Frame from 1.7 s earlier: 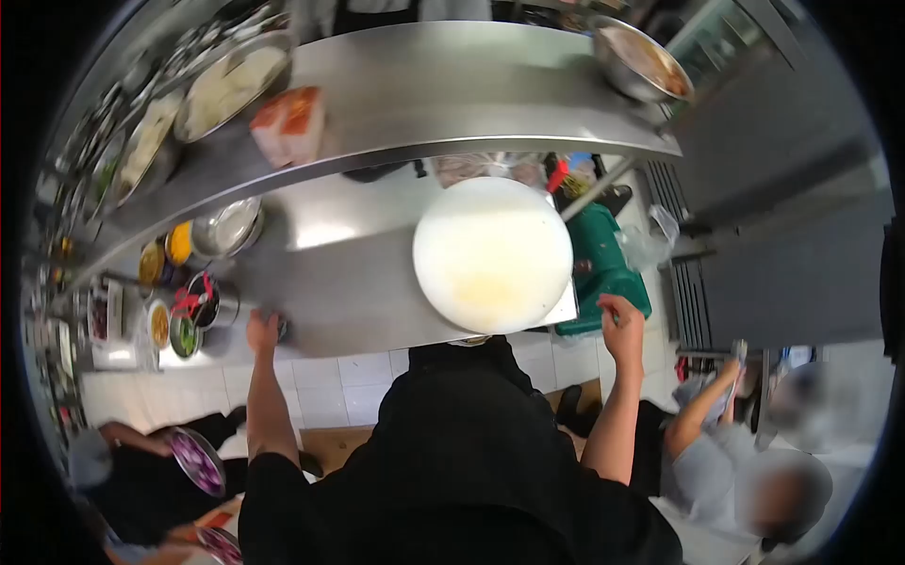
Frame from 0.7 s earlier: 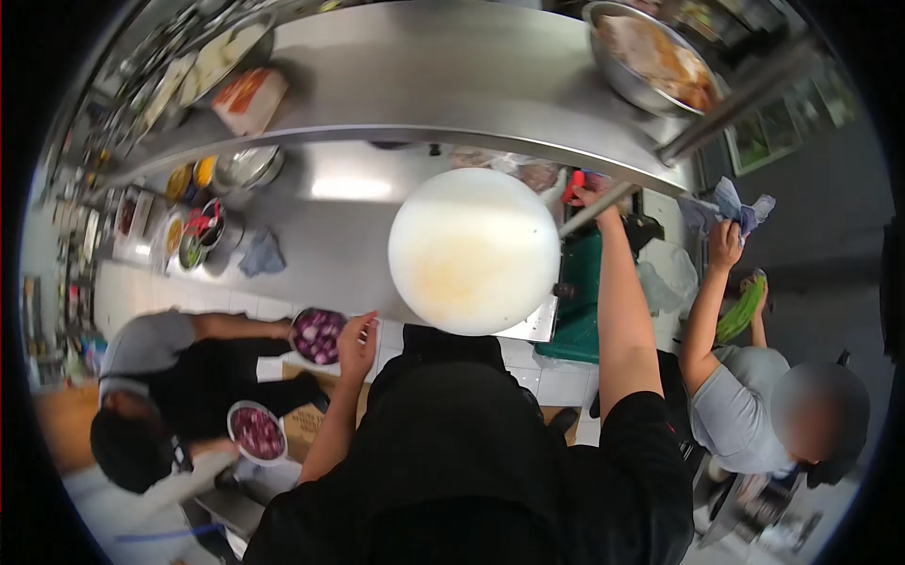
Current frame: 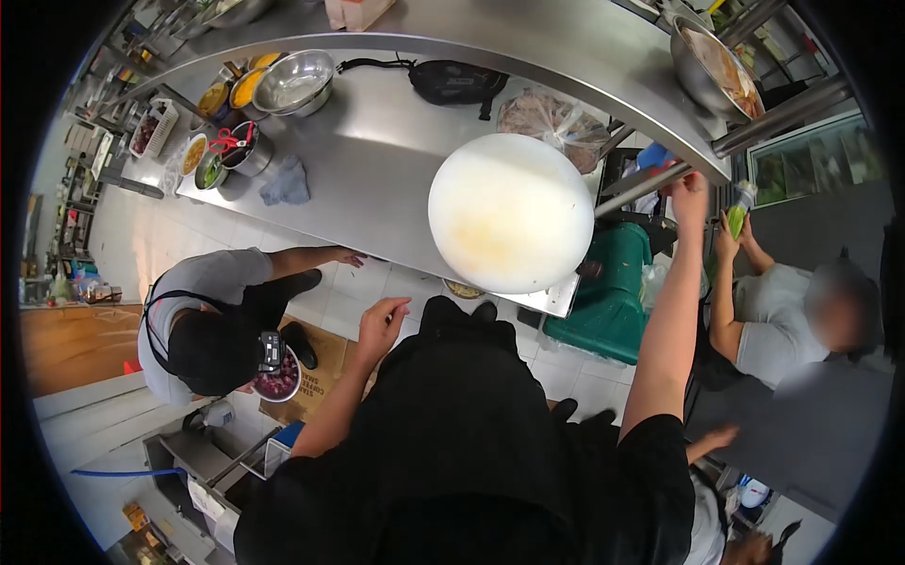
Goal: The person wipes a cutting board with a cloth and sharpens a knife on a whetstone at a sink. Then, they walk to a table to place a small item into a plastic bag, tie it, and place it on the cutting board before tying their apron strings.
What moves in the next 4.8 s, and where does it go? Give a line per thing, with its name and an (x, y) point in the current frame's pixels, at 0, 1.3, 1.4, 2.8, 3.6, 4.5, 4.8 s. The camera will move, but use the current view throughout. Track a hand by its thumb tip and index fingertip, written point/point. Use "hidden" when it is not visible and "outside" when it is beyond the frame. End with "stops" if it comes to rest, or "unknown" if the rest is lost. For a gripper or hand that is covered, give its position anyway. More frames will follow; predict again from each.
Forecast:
blue-grey cloth: (286, 182) (286, 182) (286, 182) (394, 186) (461, 166) (565, 297) (542, 139)
red-handled chef's knife: (670, 181) (541, 254) (540, 254) (555, 244) (604, 268) (592, 273) (604, 280)
left hand: (403, 306)/(407, 300) (409, 307)/(412, 298) (400, 292)/(403, 283) (399, 185)/(398, 171) (464, 183)/(470, 167) (549, 292)/(561, 281) (540, 160)/(542, 150)
right hand: (670, 166)/(670, 163) (571, 305)/(579, 302) (564, 304)/(574, 301) (545, 304)/(568, 285) (585, 321)/(609, 304) (578, 323)/(597, 301) (585, 329)/(602, 304)

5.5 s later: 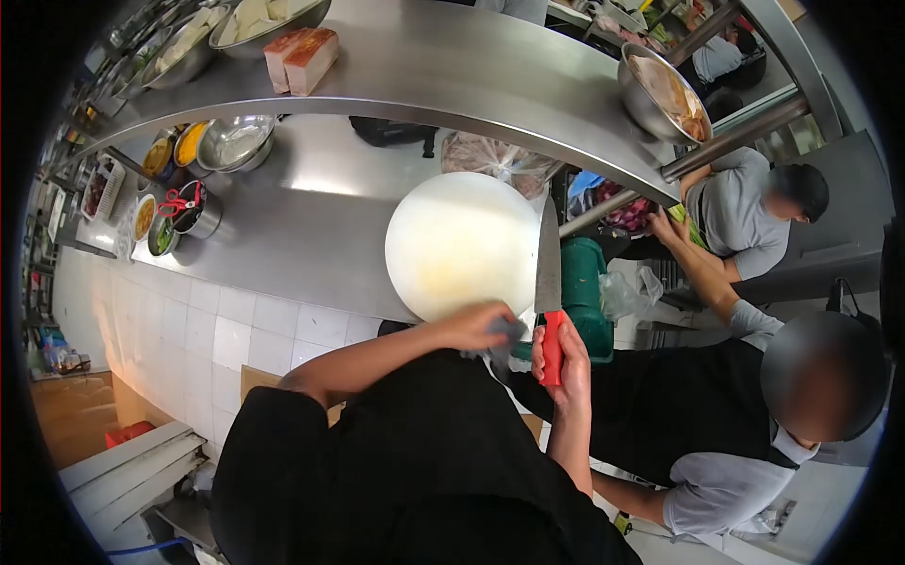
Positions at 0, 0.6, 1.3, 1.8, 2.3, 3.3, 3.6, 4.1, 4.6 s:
blue-grey cloth: (505, 332) (530, 234) (541, 243) (541, 304) (479, 205) (497, 233) (541, 308) (541, 336) (520, 335)
red-handled chef's knife: (549, 280) (549, 297) (537, 302) (506, 271) (571, 335) (587, 310) (579, 287) (572, 265) (570, 280)
left hand: (503, 339)/(509, 323) (528, 246)/(523, 234) (533, 253)/(534, 241) (527, 318)/(535, 308) (476, 206)/(473, 198) (498, 234)/(499, 223) (532, 325)/(538, 318) (541, 338)/(548, 335) (507, 329)/(517, 323)
right hand: (568, 323)/(550, 313) (570, 332)/(549, 327) (560, 339)/(541, 335) (539, 345)/(555, 350) (581, 392)/(600, 402) (582, 376)/(603, 397) (581, 361)/(604, 380) (582, 338)/(609, 355) (574, 340)/(594, 302)

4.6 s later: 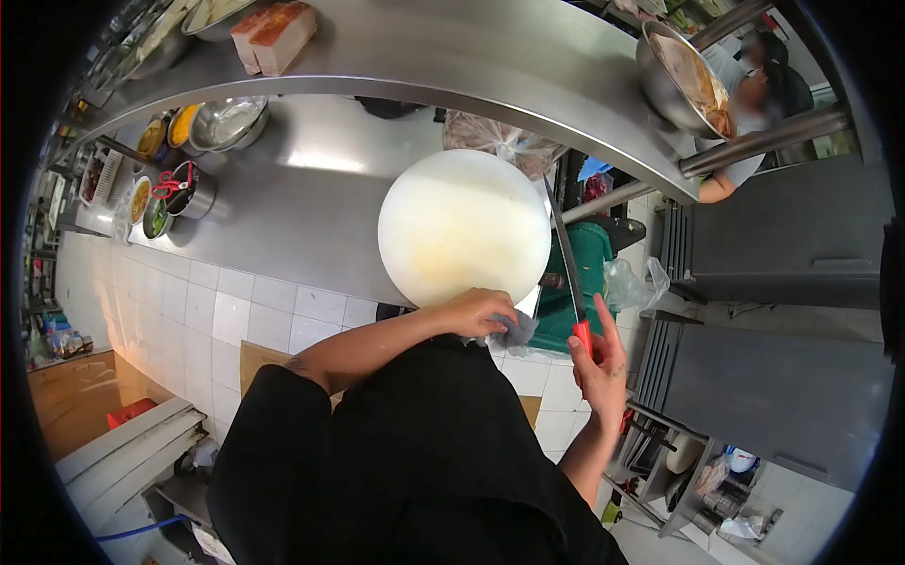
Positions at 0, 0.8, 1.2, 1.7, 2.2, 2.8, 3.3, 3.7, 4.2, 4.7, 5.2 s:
blue-grey cloth: (515, 329) (336, 222) (259, 216) (248, 227) stops
red-handled chef's knife: (571, 275) (546, 298) (527, 286) (525, 277) (543, 270) (523, 179) (499, 184) (452, 194) (414, 189) (369, 200) (514, 314)
knotted top of clear plastic bag: (506, 144) (506, 144) (506, 144) (506, 144) (508, 152) (474, 140) (455, 141) (436, 140) (408, 127) (392, 121) (607, 269)
left hand: (502, 320)/(513, 314) (340, 210)/(338, 194) (265, 236)/(255, 219) (457, 162)/(464, 145) (501, 153)/(505, 129) (493, 132)/(495, 110) (487, 123)/(489, 104) (469, 101)/(469, 82) (447, 83)/(446, 68) (423, 89)/(422, 74) (626, 277)/(632, 277)
right hand: (571, 341)/(595, 301) (543, 347)/(542, 322) (519, 335)/(519, 315) (515, 318)/(516, 315) (536, 306)/(534, 312) (517, 186)/(513, 190) (489, 197)/(487, 201) (450, 210)/(448, 214) (407, 214)/(406, 215) (373, 225)/(376, 229) (532, 350)/(534, 343)

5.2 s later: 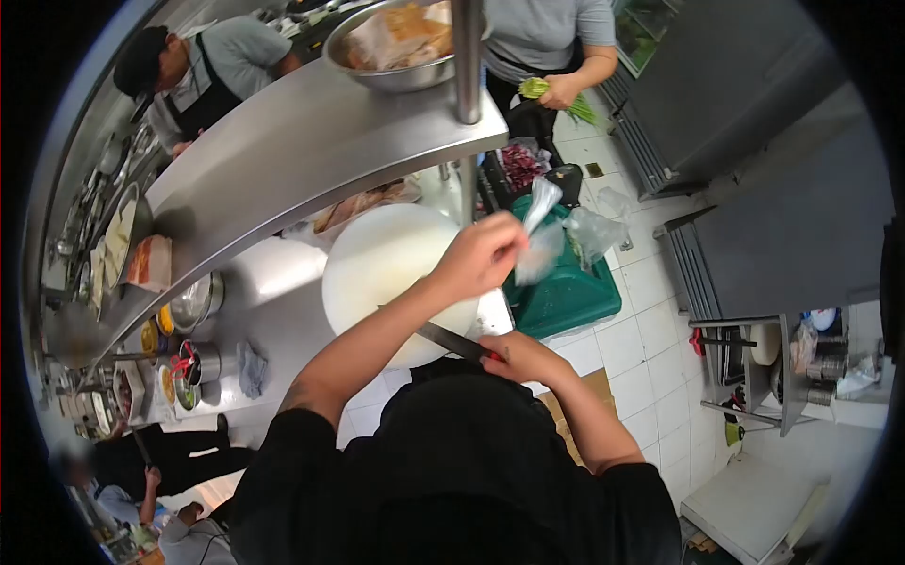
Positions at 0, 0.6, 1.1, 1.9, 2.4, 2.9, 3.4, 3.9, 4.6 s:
red-handled chef's knife: (450, 339) (556, 448) outside outside outside outside outside outside outside
knotted top of clear plastic bag: (537, 237) (599, 225) (599, 225) hidden hidden hidden hidden hidden hidden
left hand: (514, 251)/(519, 246) (597, 306)/(612, 278) (562, 484)/(583, 473) (547, 545)/(555, 543) outside outside outside outside outside
right hand: (484, 362)/(486, 353) (545, 490)/(548, 495) outside outside outside outside outside outside outside

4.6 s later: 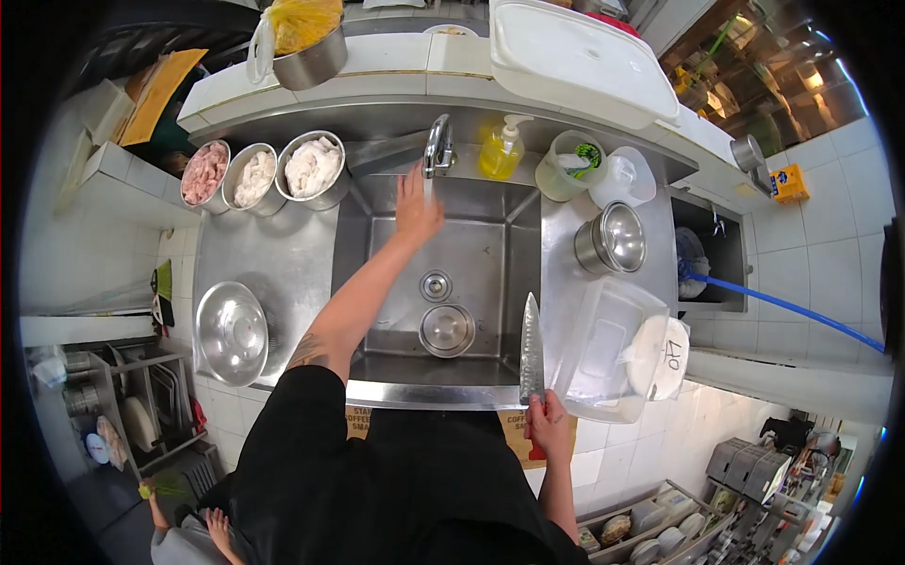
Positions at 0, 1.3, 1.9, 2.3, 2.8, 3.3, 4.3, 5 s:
red-handled chef's knife: (532, 362) (527, 369) (538, 345) (558, 377) (586, 412) (681, 381) (637, 393) (626, 408)
dark grey whetstone: (387, 150) (431, 245) (476, 296) (542, 289) (614, 317) (637, 388) (672, 341) (679, 332)
left hand: (438, 202)/(429, 166) (417, 232)/(443, 232) (459, 277)/(483, 286) (528, 269)/(553, 281) (607, 292)/(626, 314) (640, 357)/(646, 374) (668, 314)/(679, 331) (679, 310)/(688, 327)
right hand: (532, 396)/(533, 407) (532, 403)/(533, 412) (539, 376)/(537, 380) (557, 408)/(553, 418) (583, 444)/(576, 446) (669, 401)/(652, 409) (626, 427)/(613, 435) (623, 435)/(611, 436)

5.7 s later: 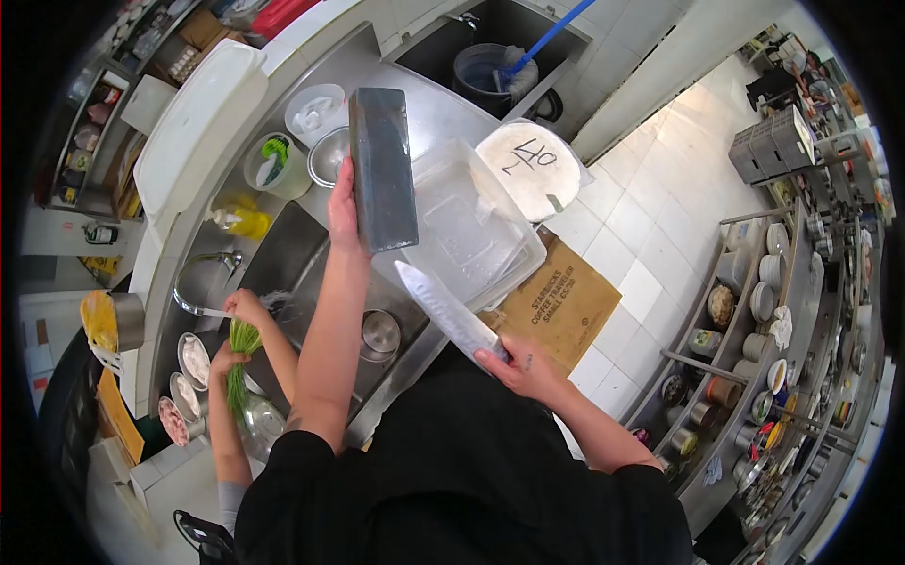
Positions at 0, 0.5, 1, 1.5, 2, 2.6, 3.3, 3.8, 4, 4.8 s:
red-handled chef's knife: (457, 318) (460, 245) (453, 291) (450, 247) (478, 180) (468, 284) (463, 170) (446, 197) (465, 142) (464, 158)
dark grey whetstone: (383, 169) (423, 197) (394, 175) (410, 181) (449, 205) (415, 176) (434, 203) (412, 187) (437, 214) (438, 230)
left hand: (343, 163)/(384, 149) (383, 188)/(412, 169) (362, 171)/(400, 155) (374, 171)/(404, 155) (411, 185)/(433, 166) (376, 166)/(408, 151) (396, 184)/(416, 162) (374, 178)/(396, 157) (399, 193)/(417, 170) (403, 209)/(419, 184)
right hand: (477, 354)/(501, 360) (477, 288)/(501, 302) (470, 322)/(490, 332) (467, 294)/(487, 309) (483, 226)/(495, 244) (484, 320)/(503, 332) (472, 215)/(488, 237) (461, 245)/(479, 264) (471, 179)/(479, 213) (478, 206)/(491, 231)

